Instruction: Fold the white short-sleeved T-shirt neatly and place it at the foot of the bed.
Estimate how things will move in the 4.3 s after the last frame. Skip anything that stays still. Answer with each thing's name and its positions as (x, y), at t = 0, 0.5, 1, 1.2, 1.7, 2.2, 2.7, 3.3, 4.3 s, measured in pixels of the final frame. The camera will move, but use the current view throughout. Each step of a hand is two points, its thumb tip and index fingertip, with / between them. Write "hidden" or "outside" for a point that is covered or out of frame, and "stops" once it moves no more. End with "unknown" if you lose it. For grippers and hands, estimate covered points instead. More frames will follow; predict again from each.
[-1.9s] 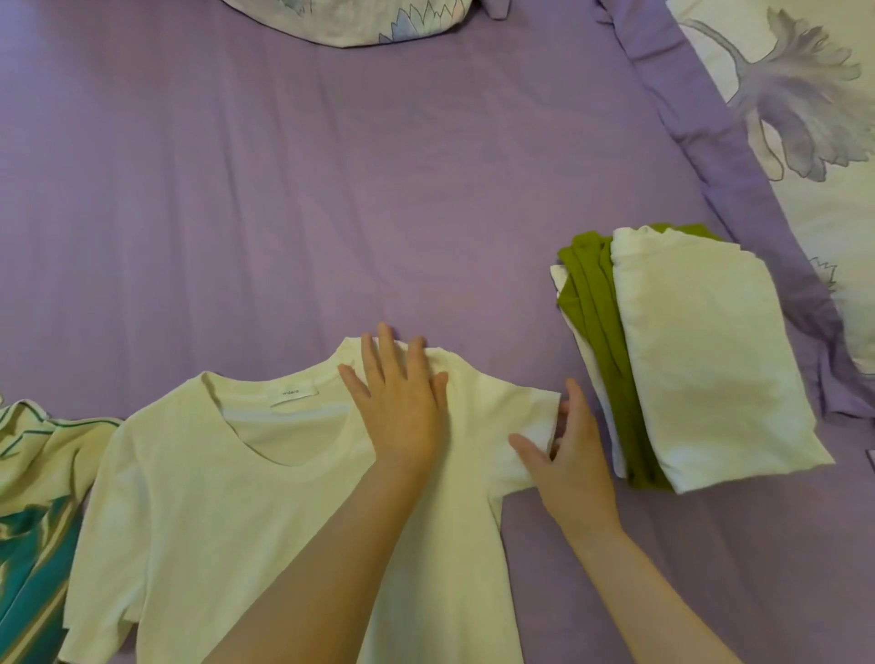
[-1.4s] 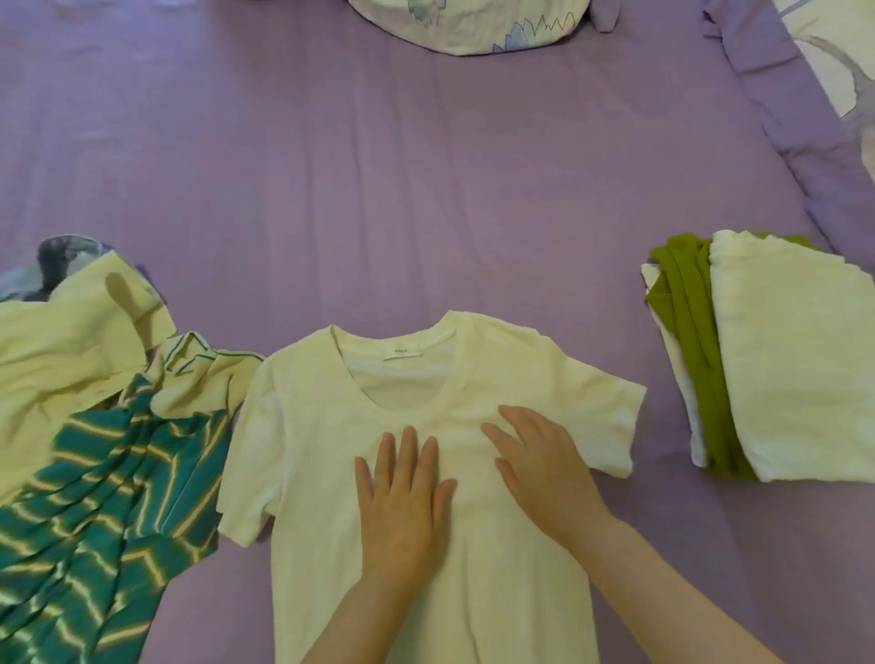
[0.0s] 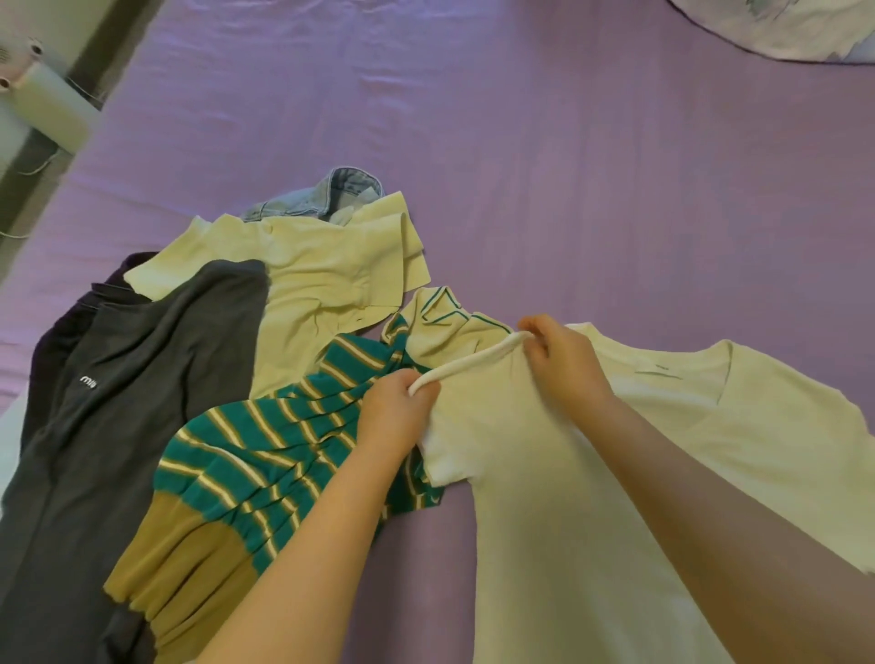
white short-sleeved T-shirt: (643, 575) (665, 614) (665, 618) (663, 627) outside (661, 649) (669, 661) outside (659, 594)
left hand: (431, 378)/(429, 396) (444, 464)/(392, 424) outside outside outside outside outside outside (873, 545)/(839, 496)
right hand: (527, 339)/(516, 326) (489, 457)/(502, 405) outside/(569, 617) outside outside outside outside outside outside

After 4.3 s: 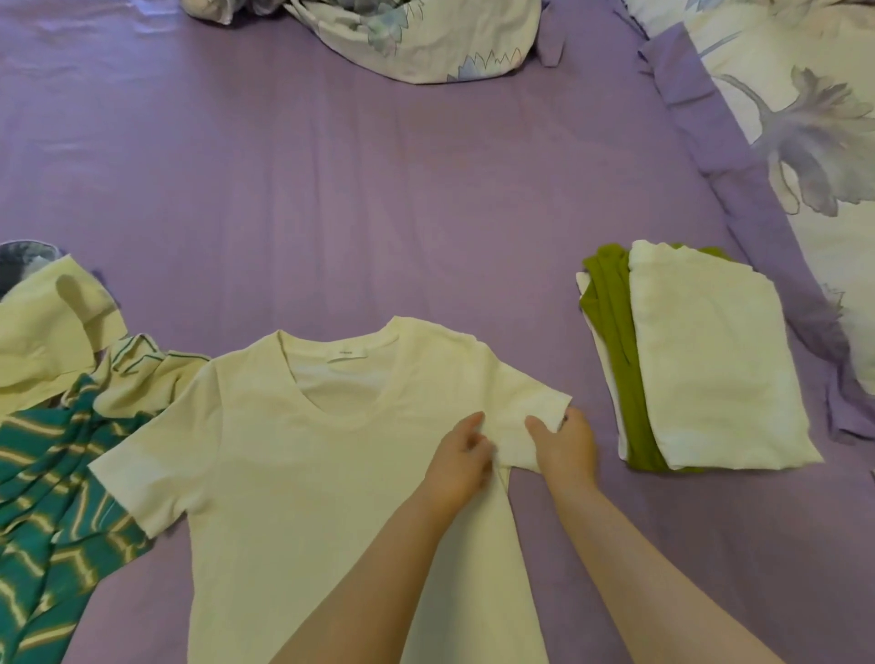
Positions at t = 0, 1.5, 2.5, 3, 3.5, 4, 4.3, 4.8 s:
white short-sleeved T-shirt: (355, 548) (334, 558) (342, 556) (348, 577) (366, 590) outside (341, 619) (327, 509)
left hand: (491, 443)/(483, 413) (115, 454)/(103, 431) (209, 463)/(228, 436) (200, 581)/(185, 563) outside outside (248, 646)/(248, 632) (177, 459)/(183, 473)
right hand: (532, 415)/(555, 407) (236, 456)/(235, 409) (260, 464)/(285, 401) (300, 564)/(300, 507) outside outside outside (398, 545)/(430, 546)

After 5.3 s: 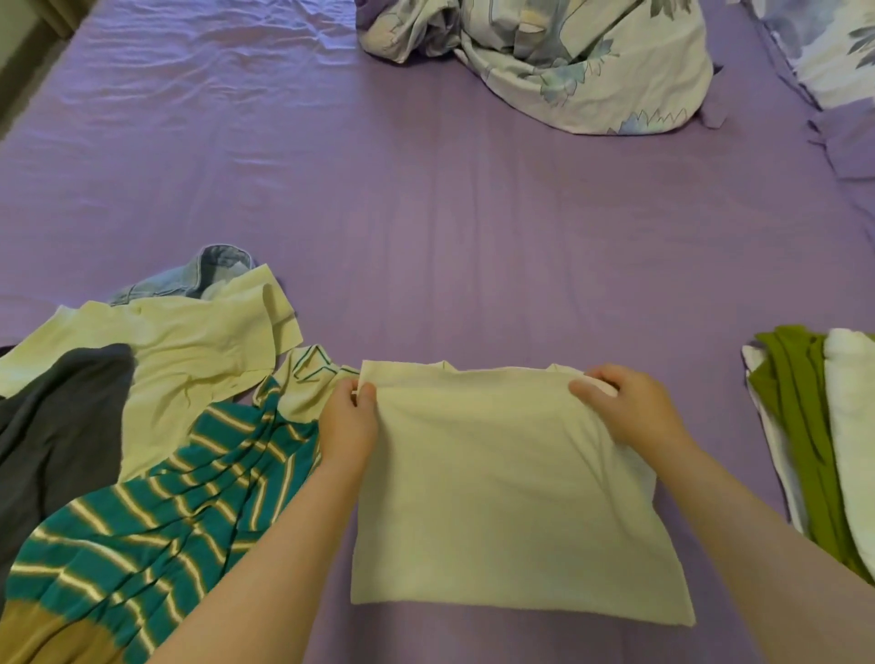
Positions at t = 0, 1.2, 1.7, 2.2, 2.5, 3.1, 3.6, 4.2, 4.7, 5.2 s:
white short-sleeved T-shirt: (509, 490) (480, 503) (499, 497) (521, 483) (557, 485) (573, 481) (572, 477) (736, 462) (842, 426) (793, 441)
left hand: (365, 384)/(372, 392) (616, 475)/(599, 433) (499, 449)/(488, 410) (427, 466)/(405, 439) (522, 447)/(528, 433) (566, 510)/(540, 466) (572, 483)/(564, 473) (822, 470)/(800, 436) outside outside/(849, 508)
right hand: (573, 382)/(578, 386) (649, 413)/(670, 400) (655, 463)/(661, 425) (514, 474)/(518, 432) (504, 451)/(508, 414) (658, 494)/(682, 444) (637, 494)/(644, 492) outside outside outside

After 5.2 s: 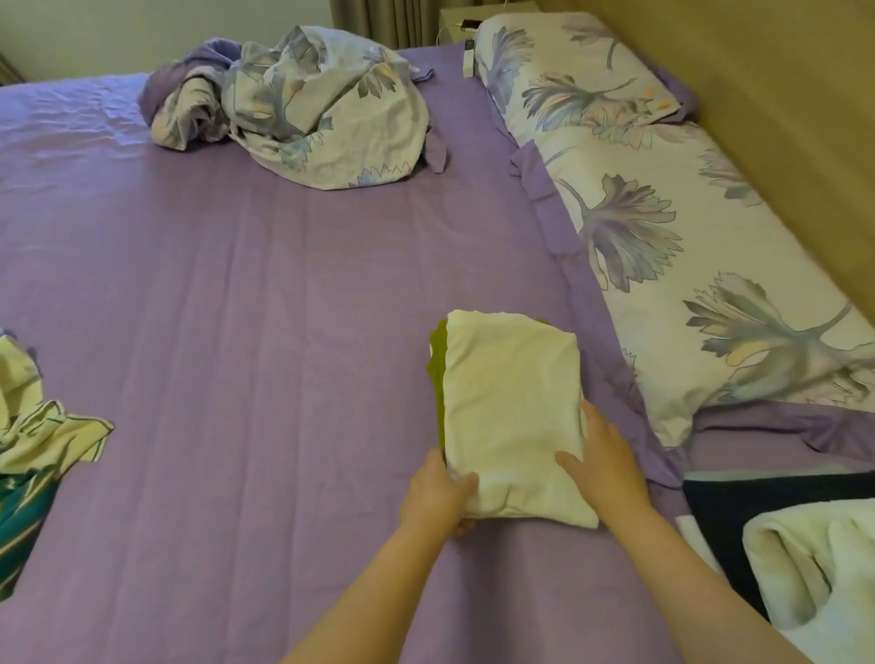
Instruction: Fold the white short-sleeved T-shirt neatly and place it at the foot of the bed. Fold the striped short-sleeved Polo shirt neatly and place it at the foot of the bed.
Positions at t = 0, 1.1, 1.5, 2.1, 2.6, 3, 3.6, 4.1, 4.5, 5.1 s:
green striped polo shirt: (20, 507) (20, 507) (20, 507) (52, 577) (48, 516) outside outside outside outside outside
left hand: (472, 474)/(454, 455) outside outside outside outside unknown
right hand: (555, 449)/(578, 399) (86, 613)/(104, 576) outside (37, 533)/(29, 496) outside unknown

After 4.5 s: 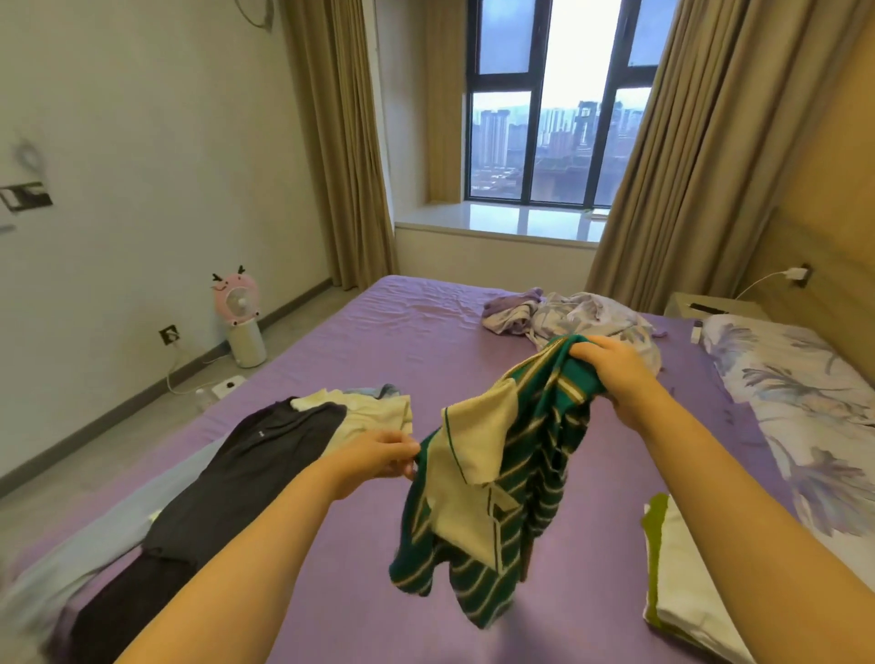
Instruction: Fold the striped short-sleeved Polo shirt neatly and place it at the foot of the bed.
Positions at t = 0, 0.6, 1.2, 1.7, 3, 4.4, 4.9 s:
green striped polo shirt: (499, 479) (438, 446) (381, 446) (322, 518) (390, 612) (435, 565) (440, 549)
left hand: (423, 451)/(420, 465) (442, 316)/(441, 319) (344, 364)/(357, 311) (313, 345)/(314, 349) (376, 489)/(365, 504) (449, 488)/(448, 487) (447, 467)/(444, 473)
right hand: (567, 346)/(557, 350) (454, 330)/(451, 335) (447, 316)/(441, 325) (465, 426)/(476, 426) (491, 526)/(489, 541) (483, 504)/(490, 498) (499, 481)/(496, 480)

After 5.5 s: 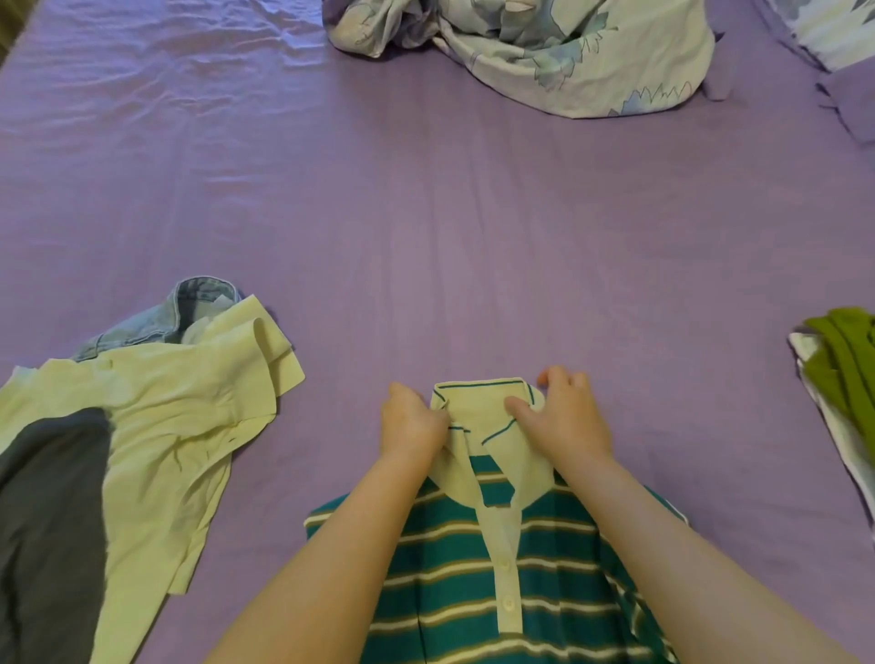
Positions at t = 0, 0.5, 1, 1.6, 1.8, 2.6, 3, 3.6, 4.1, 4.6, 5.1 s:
green striped polo shirt: (506, 602) (503, 603) (499, 606) (507, 606) (507, 606) (519, 615) (518, 626) (516, 631) (529, 643) (527, 643) (522, 648)
left hand: (442, 410)/(424, 400) (427, 441)/(424, 441) (421, 505)/(428, 458) (459, 406)/(462, 382) (468, 419)/(476, 397) (480, 425)/(483, 415) (454, 411)/(458, 420) (459, 461)/(483, 449) (561, 462)/(546, 471) (512, 486)/(516, 471) (505, 496)/(501, 464)
right hand: (515, 392)/(537, 381) (454, 406)/(443, 366) (455, 391)/(454, 394) (506, 433)/(513, 409) (535, 435)/(538, 421) (547, 432)/(552, 430) (599, 449)/(584, 448) (583, 491)/(579, 445) (569, 494)/(585, 467) (582, 490)/(573, 449) (531, 479)/(513, 457)

